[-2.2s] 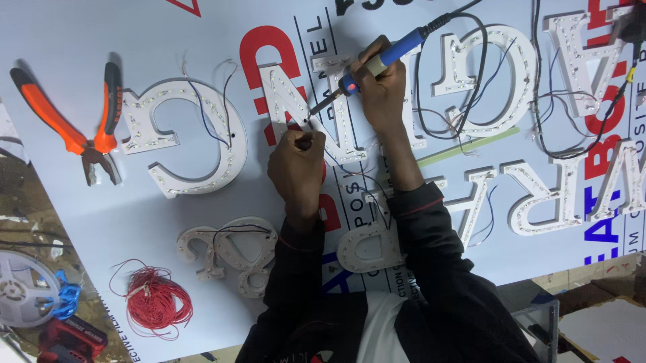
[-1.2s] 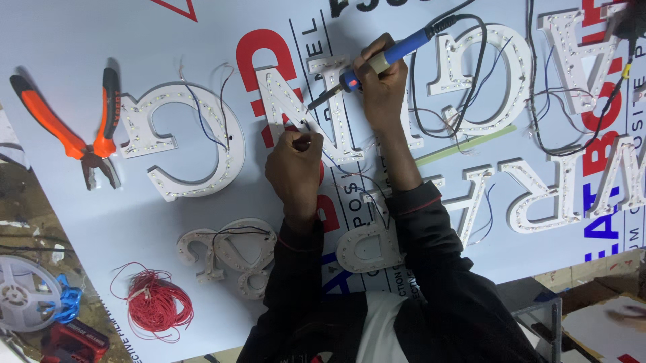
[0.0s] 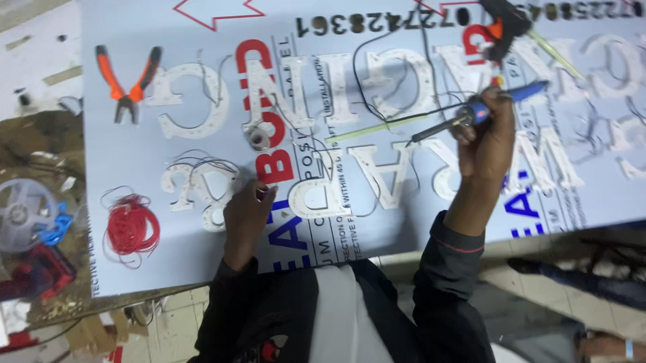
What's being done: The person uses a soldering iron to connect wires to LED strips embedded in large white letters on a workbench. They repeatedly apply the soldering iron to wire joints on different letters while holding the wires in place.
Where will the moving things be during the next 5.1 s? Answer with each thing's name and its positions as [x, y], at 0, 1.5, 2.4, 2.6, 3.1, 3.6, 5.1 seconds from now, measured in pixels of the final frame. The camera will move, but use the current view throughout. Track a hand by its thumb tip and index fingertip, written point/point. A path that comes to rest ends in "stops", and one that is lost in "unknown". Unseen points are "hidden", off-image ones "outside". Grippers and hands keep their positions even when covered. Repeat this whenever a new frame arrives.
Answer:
blue soldering iron: [482, 109] [469, 138] [438, 163] [451, 156] [495, 179] [438, 160] [408, 133]
thin dark lead wire pair: [415, 177] hidden hidden hidden hidden hidden [384, 187]
left hand: [277, 188]/[267, 192] [390, 183]/[389, 177] [411, 183]/[415, 179] [429, 180]/[431, 177] [466, 194]/[464, 201] [417, 185]/[423, 178] [374, 171]/[368, 177]
right hand: [488, 89]/[487, 105] [467, 136]/[466, 128] [425, 177]/[430, 170] [433, 171]/[441, 164] [473, 191]/[483, 186] [422, 174]/[429, 167] [409, 125]/[409, 133]

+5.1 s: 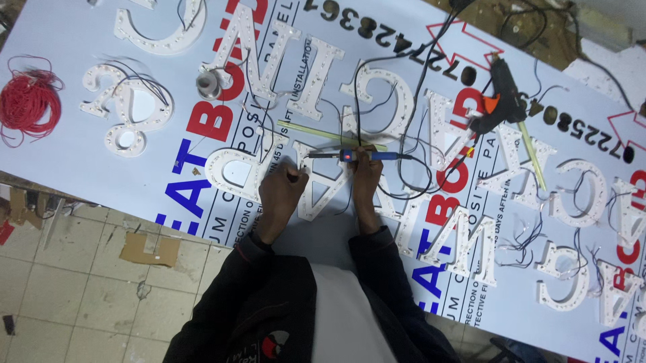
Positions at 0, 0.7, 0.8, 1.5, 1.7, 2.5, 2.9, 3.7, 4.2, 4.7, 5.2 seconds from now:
left hand: [304, 174]/[296, 178] [305, 172]/[299, 169] [299, 170]/[294, 161] [279, 164]/[278, 164] [295, 169]/[292, 173] [304, 169]/[302, 174] stops

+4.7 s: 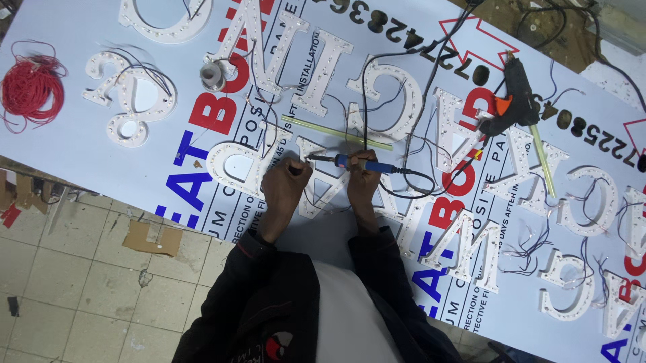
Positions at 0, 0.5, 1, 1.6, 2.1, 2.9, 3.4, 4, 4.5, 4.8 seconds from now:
right hand: [357, 154]/[352, 159] [358, 158]/[356, 162] [355, 156]/[351, 162] [356, 154]/[352, 161] [359, 156]/[353, 162] [346, 164]/[346, 165] [353, 163]/[351, 164] [358, 154]/[353, 158] stops

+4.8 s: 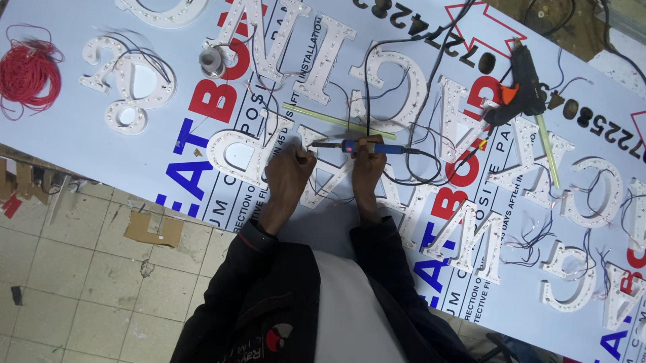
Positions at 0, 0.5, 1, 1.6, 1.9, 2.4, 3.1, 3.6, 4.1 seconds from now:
right hand: [364, 140]/[357, 145] [366, 139]/[358, 143] [364, 139]/[357, 144] [368, 139]/[359, 143] [367, 137]/[358, 142] [366, 139]/[359, 143] [366, 143]/[359, 146] [355, 149]/[354, 151] [354, 150]/[351, 151]

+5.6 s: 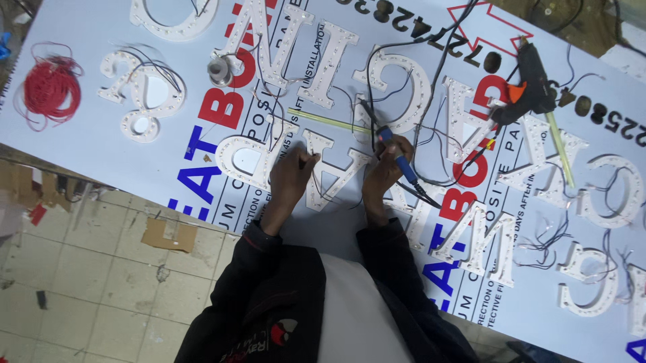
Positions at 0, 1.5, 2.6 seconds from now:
blue soldering iron: [392, 146] [384, 142] [330, 158]
left hand: [317, 157]/[307, 164] [305, 119]/[312, 117] [315, 173]/[307, 172]
right hand: [396, 144]/[396, 137] [369, 143]/[374, 142] [313, 171]/[320, 165]

